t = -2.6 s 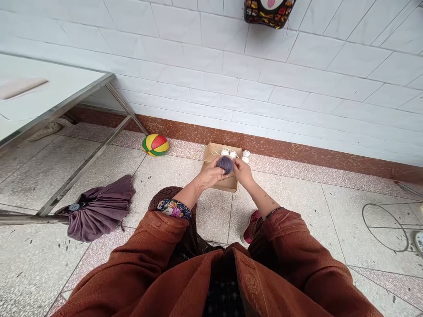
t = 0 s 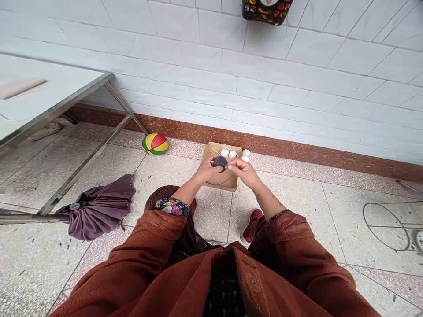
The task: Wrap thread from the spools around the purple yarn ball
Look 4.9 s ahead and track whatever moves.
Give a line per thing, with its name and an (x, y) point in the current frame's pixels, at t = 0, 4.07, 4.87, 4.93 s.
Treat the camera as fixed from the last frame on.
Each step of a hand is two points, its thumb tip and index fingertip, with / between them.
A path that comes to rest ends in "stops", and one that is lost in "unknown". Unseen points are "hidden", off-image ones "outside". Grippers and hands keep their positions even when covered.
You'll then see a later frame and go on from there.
large purple yarn ball: (220, 163) (225, 156) (221, 154) (221, 155)
left hand: (224, 169)/(222, 159) (225, 160)/(226, 156) stops
right hand: (226, 167)/(226, 169) (220, 169)/(215, 173) (222, 172)/(225, 178) (223, 168)/(225, 174)

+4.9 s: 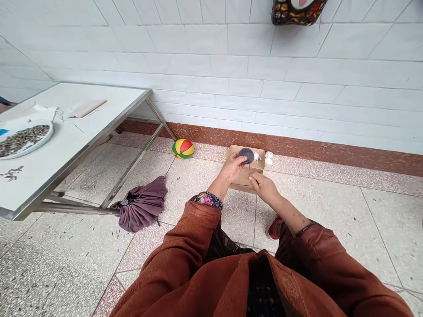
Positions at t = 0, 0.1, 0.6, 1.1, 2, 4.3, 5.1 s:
large purple yarn ball: (246, 156) (246, 157) (258, 160) (257, 159) (256, 157) (262, 163) (253, 158)
left hand: (248, 158)/(245, 153) (250, 160)/(245, 153) (255, 166)/(258, 154) unknown
right hand: (249, 174)/(251, 180) (249, 170)/(251, 175) (269, 141)/(269, 145) (258, 155)/(257, 160) (263, 148)/(261, 155) (267, 149)/(266, 156) (270, 149)/(266, 157)

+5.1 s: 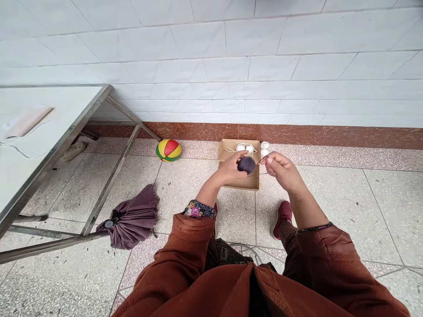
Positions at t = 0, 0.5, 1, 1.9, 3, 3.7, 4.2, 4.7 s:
large purple yarn ball: (247, 165) (240, 157) (257, 172) (257, 172) (257, 171) (245, 161) (255, 165) (246, 162)
left hand: (247, 176)/(251, 154) (246, 164)/(244, 150) (254, 182)/(263, 159) (254, 181)/(266, 156) (259, 180)/(261, 155) (250, 168)/(250, 153) (255, 171)/(260, 155) (252, 168)/(252, 154)
right hand: (265, 159)/(261, 166) (241, 182)/(250, 188) unknown

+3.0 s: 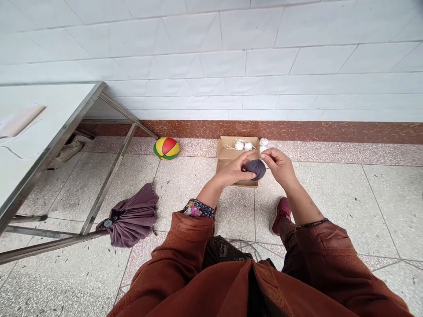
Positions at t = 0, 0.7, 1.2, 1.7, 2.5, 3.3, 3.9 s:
large purple yarn ball: (255, 169) (243, 159) (252, 163) (244, 160) (241, 155) (244, 155) (258, 174)
left hand: (256, 177)/(259, 153) (248, 166)/(247, 151) (252, 169)/(257, 153) (249, 166)/(249, 152) (243, 158)/(243, 146) (246, 161)/(246, 149) (256, 183)/(264, 155)
right hand: (260, 154)/(261, 160) (255, 165)/(253, 168) (259, 157)/(259, 162) (258, 164)/(256, 168) (246, 170)/(248, 174) (253, 161)/(254, 165) (262, 152)/(261, 159)

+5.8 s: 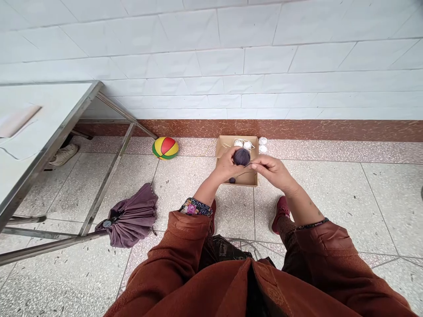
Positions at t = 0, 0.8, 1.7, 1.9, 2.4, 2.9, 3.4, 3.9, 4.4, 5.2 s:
large purple yarn ball: (242, 158) (235, 152) (237, 152) (238, 153) (253, 165) (238, 152) (256, 166) (236, 151) (259, 169) (249, 165)
left hand: (245, 168)/(245, 151) (241, 157)/(236, 148) (243, 158)/(239, 147) (243, 161)/(239, 146) (254, 176)/(260, 150) (240, 152)/(237, 144) (258, 173)/(257, 158) (242, 155)/(237, 147) (258, 178)/(261, 158) (252, 173)/(254, 155)
right hand: (250, 166)/(250, 170) (243, 173)/(246, 177) (245, 170)/(247, 174) (246, 171)/(248, 176) (259, 153)/(260, 160) (246, 169)/(251, 175) (263, 148)/(263, 153) (245, 169)/(248, 175) unknown

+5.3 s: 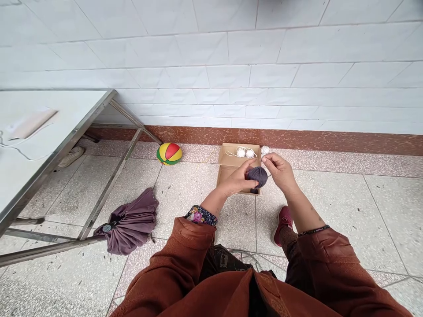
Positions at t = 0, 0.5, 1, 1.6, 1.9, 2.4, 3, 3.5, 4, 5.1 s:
large purple yarn ball: (257, 177) (239, 161) (259, 178) (246, 164) (248, 166) (251, 164) (251, 170) (250, 164) (250, 168) (252, 169)
left hand: (259, 184)/(260, 161) (247, 166)/(240, 156) (260, 184)/(260, 157) (250, 166)/(249, 153) (253, 174)/(249, 155) (252, 168)/(252, 157) (254, 176)/(255, 162) (252, 166)/(251, 158) (255, 175)/(253, 163) (256, 179)/(255, 163)
right hand: (261, 159)/(262, 164) (245, 179)/(249, 185) (260, 162)/(259, 167) (252, 175)/(252, 179) (258, 168)/(257, 172) (256, 167)/(256, 171) (261, 163)/(261, 167) (255, 168)/(257, 173) (260, 168)/(260, 171) (261, 164)/(262, 168)

